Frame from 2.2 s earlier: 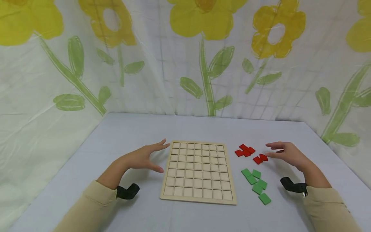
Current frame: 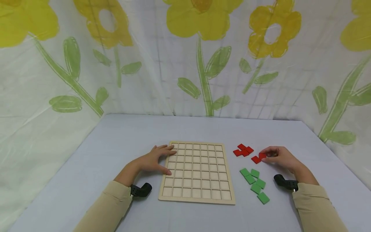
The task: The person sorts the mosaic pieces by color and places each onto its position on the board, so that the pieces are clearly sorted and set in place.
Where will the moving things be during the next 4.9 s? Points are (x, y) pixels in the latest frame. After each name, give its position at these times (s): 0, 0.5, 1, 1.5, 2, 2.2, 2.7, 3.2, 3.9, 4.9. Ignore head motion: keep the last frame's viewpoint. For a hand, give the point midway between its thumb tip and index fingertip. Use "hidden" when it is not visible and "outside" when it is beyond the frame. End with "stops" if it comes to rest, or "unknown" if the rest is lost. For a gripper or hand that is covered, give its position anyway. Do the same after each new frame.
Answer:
red square tile: (262, 156) (264, 155) (264, 155) (258, 149) (241, 145) (231, 145) (212, 147) (194, 153) (177, 158) (173, 158)
right hand: (259, 156) (260, 153) (262, 155) (255, 147) (240, 144) (230, 144) (211, 145) (193, 151) (176, 155) (172, 156)

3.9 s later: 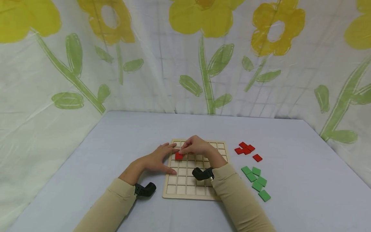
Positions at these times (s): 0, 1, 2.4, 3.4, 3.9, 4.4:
right hand: (177, 153) (174, 153) (210, 145) (243, 148) (252, 153) (256, 156)

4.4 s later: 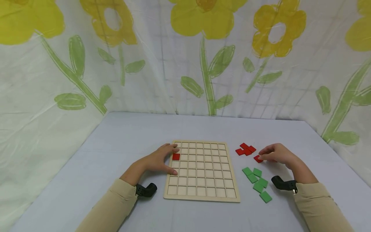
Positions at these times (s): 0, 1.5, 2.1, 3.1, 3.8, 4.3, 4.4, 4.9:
red square tile: (259, 159) (259, 159) (253, 154) (233, 151) (219, 154) (210, 155) (208, 155) (195, 156)
right hand: (257, 157) (257, 156) (251, 153) (232, 148) (218, 152) (209, 153) (207, 153) (194, 154)

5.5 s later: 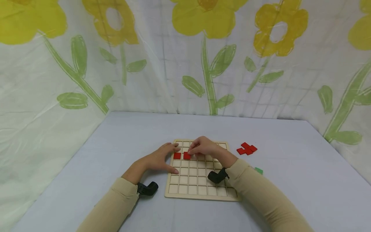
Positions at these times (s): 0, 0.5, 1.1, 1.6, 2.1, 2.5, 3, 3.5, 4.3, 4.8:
right hand: (186, 153) (184, 153) (184, 154) (186, 153) (195, 156) (206, 154) (215, 153) (229, 148) (243, 144) (247, 144)

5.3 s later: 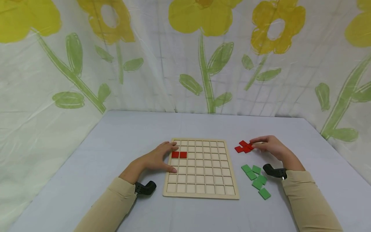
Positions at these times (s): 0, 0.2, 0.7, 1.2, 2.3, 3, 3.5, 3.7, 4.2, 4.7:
red square tile: (250, 146) (250, 146) (251, 146) (252, 147) (252, 148) (247, 145) (245, 142) (243, 141) (238, 142) (234, 143)
right hand: (249, 144) (249, 145) (249, 147) (250, 148) (252, 146) (247, 143) (245, 141) (243, 141) (237, 140) (234, 140)

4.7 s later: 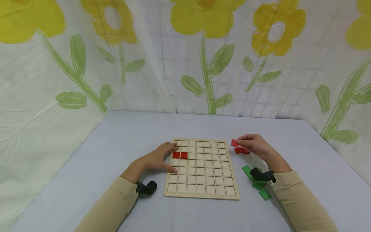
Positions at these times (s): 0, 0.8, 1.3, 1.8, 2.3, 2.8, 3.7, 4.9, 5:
red square tile: (235, 143) (227, 146) (220, 145) (215, 145) (208, 145) (201, 147) (194, 151) (192, 156) (192, 155)
right hand: (234, 141) (227, 144) (219, 143) (214, 142) (207, 143) (200, 145) (193, 148) (191, 153) (191, 153)

